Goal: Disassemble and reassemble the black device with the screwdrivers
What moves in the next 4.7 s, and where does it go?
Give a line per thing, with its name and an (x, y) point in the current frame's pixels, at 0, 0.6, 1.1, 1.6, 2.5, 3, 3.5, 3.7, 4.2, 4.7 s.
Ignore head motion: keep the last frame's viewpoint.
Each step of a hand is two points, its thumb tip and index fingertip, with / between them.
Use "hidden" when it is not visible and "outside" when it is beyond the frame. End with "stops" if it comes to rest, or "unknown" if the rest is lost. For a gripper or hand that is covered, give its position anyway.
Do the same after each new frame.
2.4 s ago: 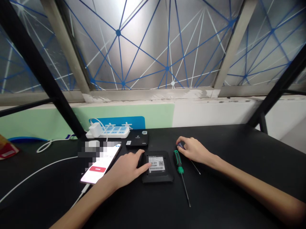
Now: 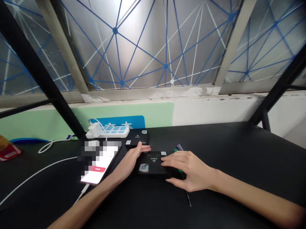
black set-top box: (153, 163) (153, 165) (153, 166) (153, 163) (158, 156) (158, 147) (157, 144) (156, 141) (157, 140) (156, 138)
left hand: (140, 143)/(151, 147) (143, 144)/(149, 145) (146, 151)/(146, 149) (143, 152)/(141, 153) (147, 153)/(138, 161) (147, 153)/(145, 157) (147, 156)/(146, 154) (147, 157)/(146, 154) (147, 159)/(147, 151) (146, 158)/(146, 144)
right hand: (170, 181)/(163, 167) (169, 180)/(161, 170) (166, 189)/(158, 159) (166, 173)/(162, 163) (166, 172)/(162, 154) (170, 157)/(166, 156) (164, 171)/(160, 154) (165, 168)/(160, 151) (165, 167)/(160, 150) (167, 165)/(163, 154)

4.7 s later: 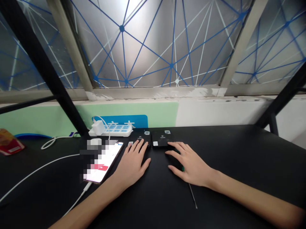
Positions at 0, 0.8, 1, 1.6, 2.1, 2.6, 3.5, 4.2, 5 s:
black set-top box: (140, 139) (140, 147) (139, 151) (142, 158) (147, 160) (149, 158) (157, 166) (156, 167) (159, 158)
left hand: (150, 158)/(149, 144) (150, 159)/(148, 146) (144, 149)/(145, 145) (146, 151)/(146, 146) (145, 151)/(149, 145) (140, 143)/(144, 139) (149, 160)/(151, 152) (140, 151)/(146, 149) (138, 146)/(146, 146)
right hand: (171, 166)/(166, 155) (172, 160)/(170, 159) (172, 161)/(170, 160) (172, 160)/(170, 161) (170, 160)/(166, 154) (169, 158)/(167, 154) (169, 172)/(164, 151) (167, 177)/(162, 150) (174, 157)/(171, 148)

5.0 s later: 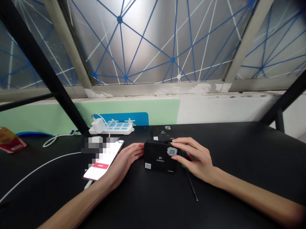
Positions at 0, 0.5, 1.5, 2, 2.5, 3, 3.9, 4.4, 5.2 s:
black set-top box: (160, 156) (155, 163) (157, 166) stops
small purple-handled screwdriver: (188, 155) (188, 155) (188, 153) (185, 147) (177, 142) (172, 142) (166, 141) stops
left hand: (139, 144)/(147, 144) (141, 149)/(150, 147) (149, 160)/(153, 148) stops
right hand: (176, 156)/(173, 146) (174, 179)/(164, 183) (187, 152)/(178, 141) (182, 143)/(180, 130) (181, 141)/(181, 129) (174, 144)/(170, 142) (168, 146)/(163, 145) (165, 150)/(166, 150) (164, 150)/(165, 151)

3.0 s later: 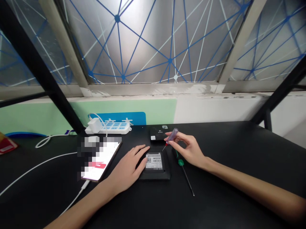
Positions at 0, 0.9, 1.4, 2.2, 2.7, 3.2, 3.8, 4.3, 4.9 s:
small purple-handled screwdriver: (169, 141) (164, 140) (165, 140) (165, 140) (164, 138) stops
right hand: (171, 142)/(167, 141) (165, 145)/(160, 143) (162, 148)/(163, 148) stops

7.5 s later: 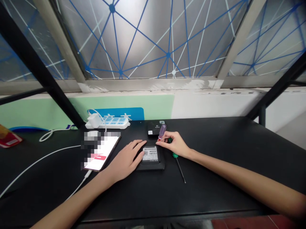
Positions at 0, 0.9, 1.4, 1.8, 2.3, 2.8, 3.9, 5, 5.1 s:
small purple-handled screwdriver: (161, 134) (160, 132) (163, 135) (160, 131) (157, 135) (159, 132) (169, 131) (167, 138) (167, 138)
left hand: (143, 152)/(148, 142) (143, 150)/(147, 142) (142, 145)/(139, 146) (143, 145)/(140, 147) (143, 146)/(141, 146) (143, 145)/(142, 146) (144, 146)/(144, 145) (149, 151)/(154, 144) (149, 151)/(154, 143)
right hand: (157, 143)/(159, 142) (158, 141)/(156, 142) (157, 143)/(157, 142) (157, 142)/(159, 142) (156, 144)/(159, 144) (157, 142)/(157, 143) (162, 135)/(161, 136) (161, 135)/(160, 139) (161, 135)/(159, 139)

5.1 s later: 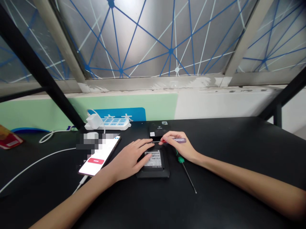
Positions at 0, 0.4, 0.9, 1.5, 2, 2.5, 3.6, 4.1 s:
black set-top box: (153, 162) (153, 162) (153, 163) (153, 168) (153, 169) (152, 164) stops
small purple-handled screwdriver: (171, 141) (171, 140) (174, 141) (176, 141) (179, 143) (177, 143) (162, 137) (164, 138)
left hand: (150, 155)/(157, 146) (149, 152)/(152, 143) (147, 149)/(146, 148) (143, 157)/(133, 161) (147, 152)/(145, 151) (144, 150)/(142, 150) stops
right hand: (164, 137)/(162, 142) (165, 135)/(163, 141) (168, 136)/(166, 143) (171, 135)/(170, 143) (172, 134)/(172, 146) (170, 134)/(171, 147) (162, 143)/(160, 142) (161, 145)/(162, 145)

